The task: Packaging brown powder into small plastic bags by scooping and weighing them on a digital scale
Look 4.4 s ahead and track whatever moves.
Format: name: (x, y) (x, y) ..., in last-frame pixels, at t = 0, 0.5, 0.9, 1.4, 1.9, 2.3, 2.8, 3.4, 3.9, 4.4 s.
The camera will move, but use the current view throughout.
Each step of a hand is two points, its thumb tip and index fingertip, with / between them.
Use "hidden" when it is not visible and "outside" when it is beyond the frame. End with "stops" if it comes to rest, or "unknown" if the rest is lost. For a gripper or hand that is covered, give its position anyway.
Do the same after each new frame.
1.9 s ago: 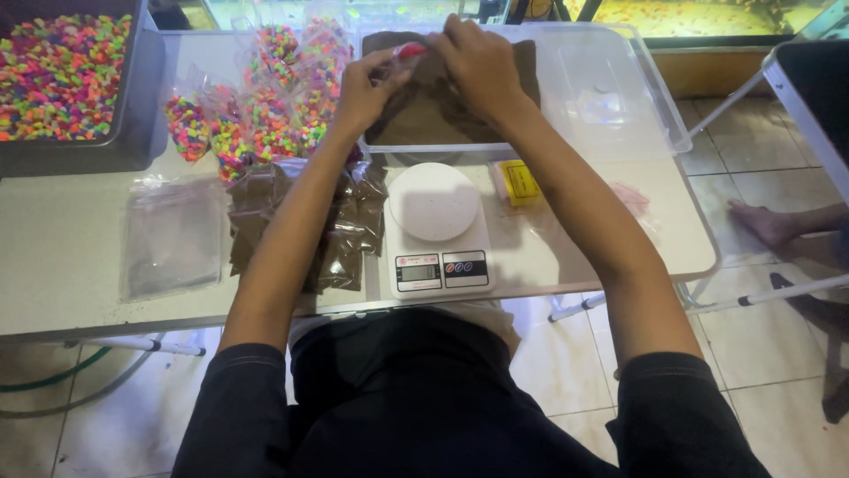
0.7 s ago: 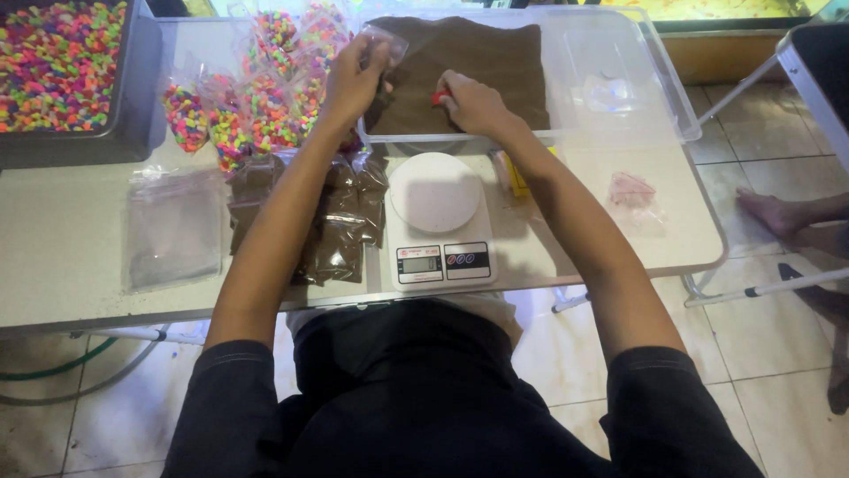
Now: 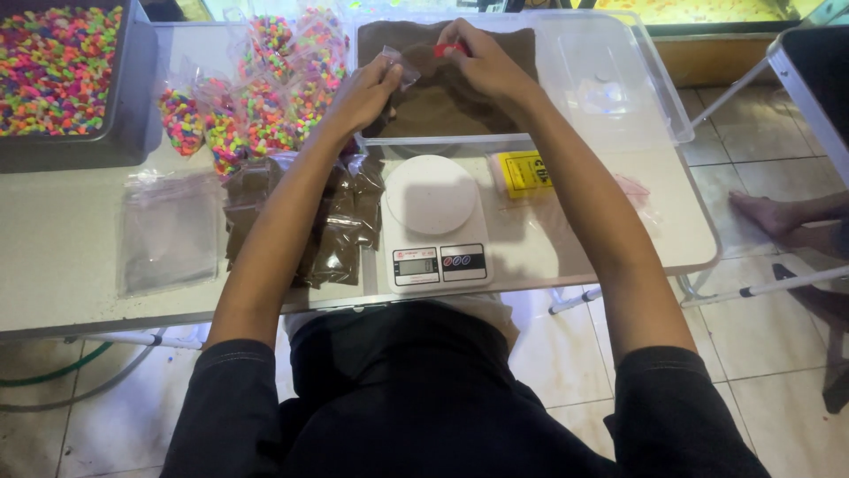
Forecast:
red plastic scoop: (447, 50) (428, 52) (423, 39) (416, 60) (447, 19) (455, 83) (440, 80) (436, 51) (418, 35) (459, 59)
small zip bag of brown powder: (397, 72) (404, 73) (410, 67) (418, 84) (386, 56) (370, 50) (378, 70) (393, 69) (407, 65) (390, 52)
left hand: (398, 67)/(401, 79) (415, 67)/(415, 62) (404, 61)/(419, 42) (413, 58)/(433, 54) (393, 61)/(396, 37) (401, 55)/(371, 33) (391, 67)/(384, 64) (414, 81)/(394, 66) (417, 97)/(410, 40) (395, 58)/(380, 24)
right hand: (446, 50)/(440, 48) (441, 54)/(436, 44) (452, 33)/(445, 23) (426, 51)/(420, 36) (470, 17)/(477, 15) (478, 83)/(473, 66) (449, 78)/(448, 82) (444, 52)/(441, 50) (449, 51)/(444, 24) (477, 62)/(478, 54)

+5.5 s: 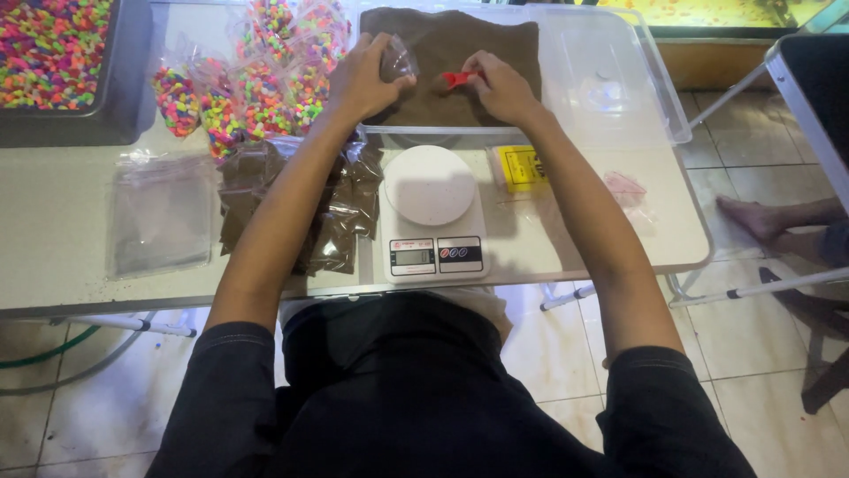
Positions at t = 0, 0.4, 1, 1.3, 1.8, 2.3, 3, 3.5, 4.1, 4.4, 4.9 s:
red plastic scoop: (456, 80) (458, 46) (447, 50) (483, 25) (554, 121) (562, 125) stops
small zip bag of brown powder: (398, 62) (404, 64) (413, 62) (414, 55) (416, 56) (480, 70) (499, 77) (430, 219) (411, 236) (415, 242) (418, 240)
left hand: (417, 80)/(395, 46) (424, 84)/(396, 53) (432, 82)/(411, 52) (424, 96)/(414, 41) (429, 88)/(410, 35) (473, 110)/(467, 41) (437, 88)/(454, 51) (431, 246)/(416, 211) (409, 238)/(401, 222) (397, 232)/(397, 227) (404, 231)/(408, 229)
right hand: (471, 76)/(464, 75) (470, 49)/(461, 45) (463, 50)/(456, 39) (505, 37)/(503, 22) (560, 112)/(565, 113) (476, 80)/(474, 66) (496, 82)/(501, 63) (426, 240)/(434, 225) (410, 257)/(417, 231) (415, 250)/(417, 234) (446, 226)/(423, 218)

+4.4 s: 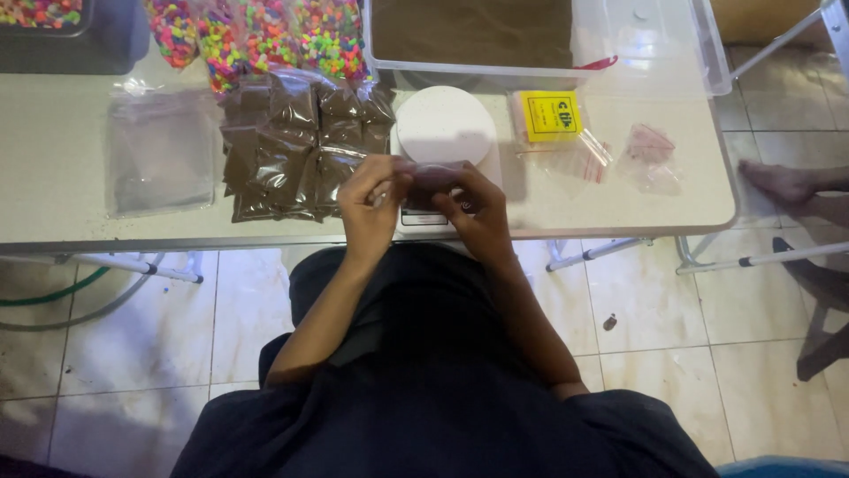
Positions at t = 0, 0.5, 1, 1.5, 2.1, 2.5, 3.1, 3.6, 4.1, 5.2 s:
small zip bag of brown powder: (431, 185) (435, 182) (455, 183) (490, 165) (456, 99) (448, 95) (451, 120) (437, 134) (428, 134) (211, 108)
left hand: (412, 172)/(413, 167) (421, 172)/(424, 169) (403, 52)/(435, 23) (459, 143)/(458, 123) (450, 83)/(447, 80) (437, 79)/(440, 75) (434, 99)/(429, 95) (439, 120)/(435, 120) (423, 116)/(419, 122) (162, 79)/(165, 69)
right hand: (430, 193)/(433, 176) (466, 167)/(442, 158) (485, 163)/(460, 161) (524, 147)/(499, 141) (454, 91)/(467, 59) (457, 91)/(477, 35) (463, 105)/(471, 108) (431, 120)/(437, 123) (436, 123)/(439, 124) (528, 173)/(521, 172)

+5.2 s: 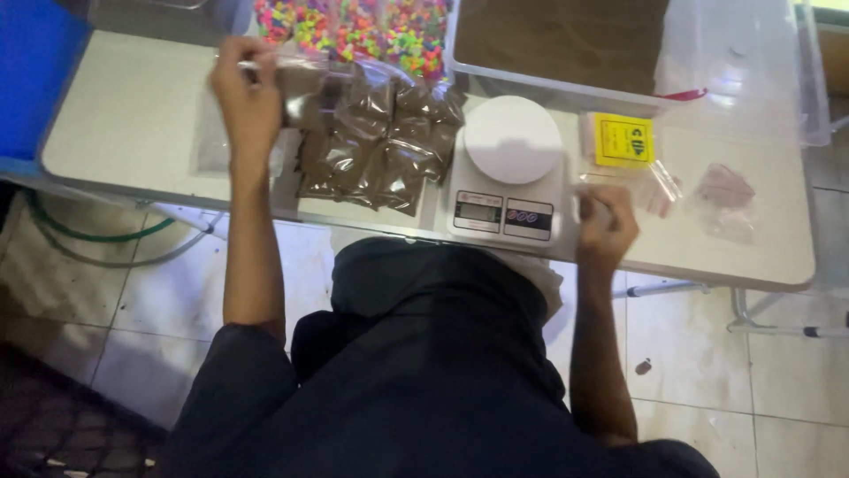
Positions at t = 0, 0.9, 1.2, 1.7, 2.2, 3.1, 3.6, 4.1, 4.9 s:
small zip bag of brown powder: (302, 93) (456, 145) (455, 148) (335, 91) (535, 131) (520, 134) (520, 134) (520, 134) (491, 131)
left hand: (264, 60)/(268, 52) (430, 118)/(436, 127) (447, 146)/(456, 134) (320, 91)/(322, 88) (511, 124)/(525, 123) (496, 174)/(516, 124) (454, 185)/(459, 174) (460, 182)/(465, 176) (487, 148)/(504, 129)
right hand: (591, 200)/(584, 198) (669, 201)/(683, 182) (677, 188)/(685, 174) (669, 192)/(675, 189) (672, 201)/(671, 195) (581, 169)/(583, 141) (601, 163)/(606, 154) (601, 162)/(613, 153) (608, 164)/(603, 164)

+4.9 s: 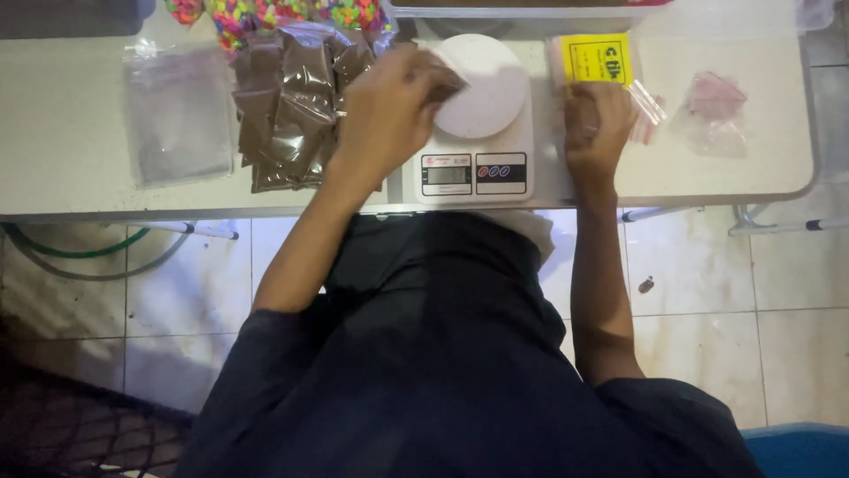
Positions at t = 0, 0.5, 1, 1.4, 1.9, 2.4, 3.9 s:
small zip bag of brown powder: (439, 81) (349, 127) (357, 139) stops
small empty clear zip bag: (641, 105) (641, 105) (641, 105) (650, 113) (452, 178) (436, 184) (405, 190)
left hand: (437, 102)/(451, 77) (398, 158)/(367, 120) (374, 177)/(357, 163) (379, 168)/(366, 155) (448, 174)/(443, 173) (451, 188)/(437, 174) (433, 179)/(414, 150)
right hand: (575, 96)/(572, 95) (578, 99)/(581, 92) (643, 131)/(646, 129) (647, 128)/(656, 107) (446, 190)/(493, 129) (440, 193)/(454, 162) (426, 208)/(420, 201)

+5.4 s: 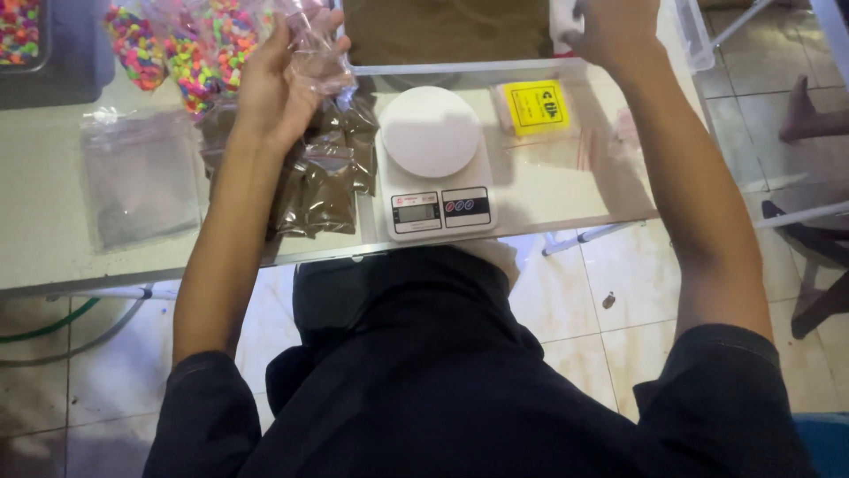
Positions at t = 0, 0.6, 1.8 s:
red plastic scoop: (565, 54) (509, 24) (446, 9)
small empty clear zip bag: (318, 53) (351, 31) (374, 18)
left hand: (280, 13)/(320, 7) (354, 16)/(365, 16) (397, 45)/outside
right hand: (565, 35)/(581, 22) (512, 54)/(521, 26) (444, 8)/(450, 12)

